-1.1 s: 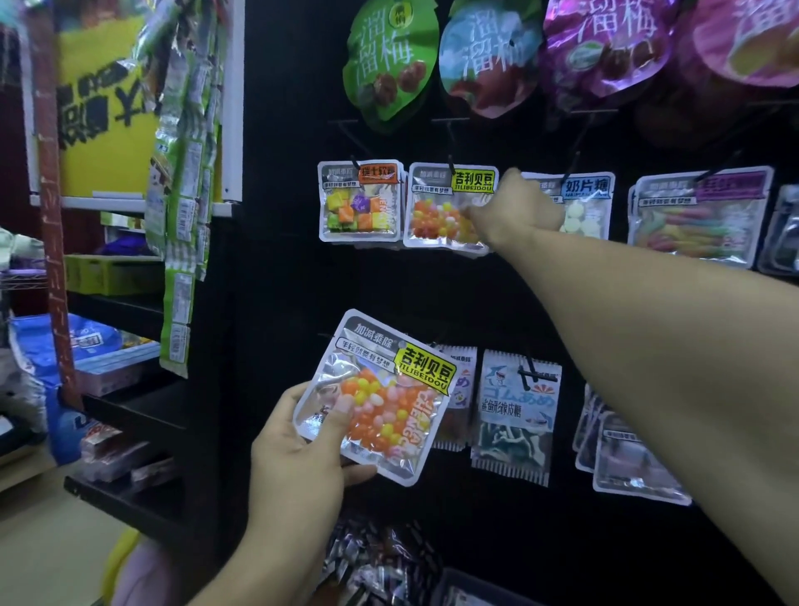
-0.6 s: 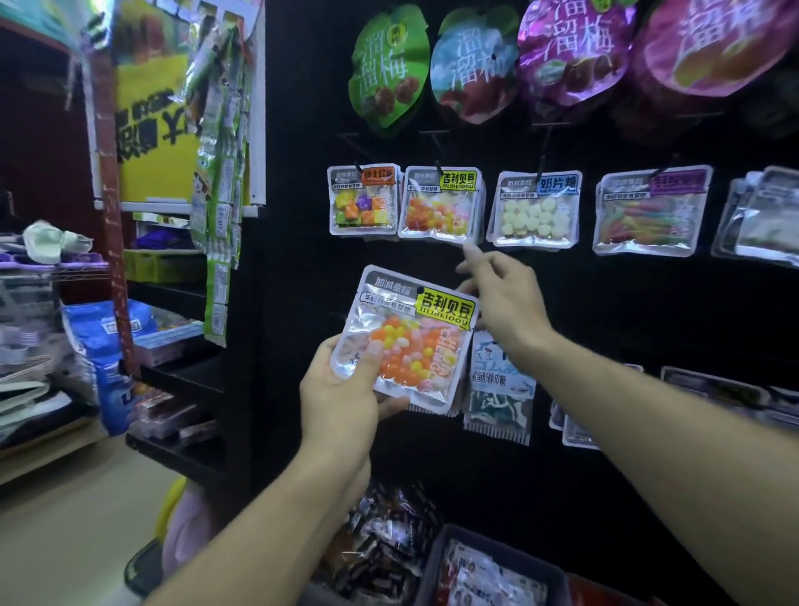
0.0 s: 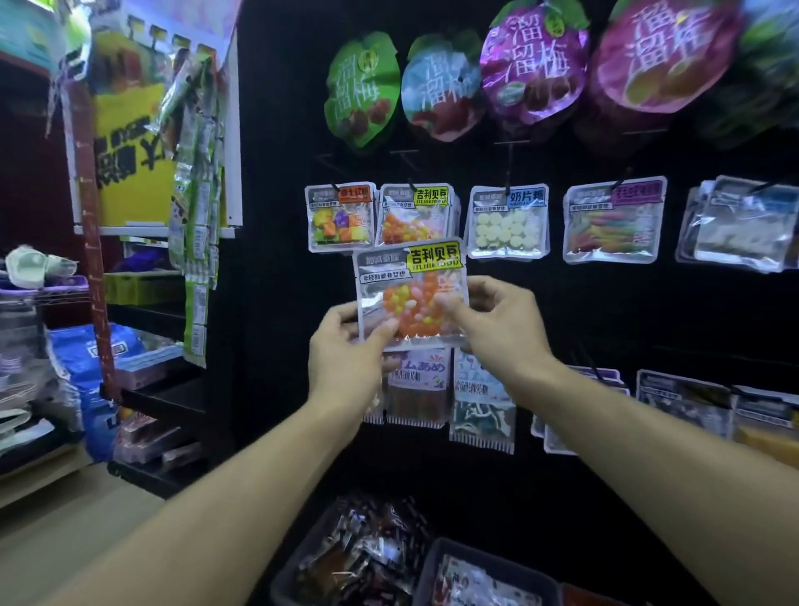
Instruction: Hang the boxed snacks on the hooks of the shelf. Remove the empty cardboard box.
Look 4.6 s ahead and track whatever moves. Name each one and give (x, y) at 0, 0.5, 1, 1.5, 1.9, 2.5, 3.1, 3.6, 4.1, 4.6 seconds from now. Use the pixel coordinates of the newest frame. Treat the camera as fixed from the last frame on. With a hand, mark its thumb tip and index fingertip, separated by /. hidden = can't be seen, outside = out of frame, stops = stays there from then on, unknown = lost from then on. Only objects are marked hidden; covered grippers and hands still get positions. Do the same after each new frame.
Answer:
jelly bean packet with yellow label: (412, 295) (417, 205) (412, 216) (415, 223) (419, 240) hidden hidden hidden hidden hidden
left hand: (391, 318)/(376, 310) (406, 228)/(388, 198) (417, 251)/(391, 209) (424, 282)/(406, 225) (433, 336)/(414, 289) outside outside outside outside outside
right hand: (437, 296)/(439, 293) (432, 202)/(436, 209) (428, 207)/(436, 211) (434, 223)/(443, 191) (468, 277)/(466, 264) outside outside outside outside outside

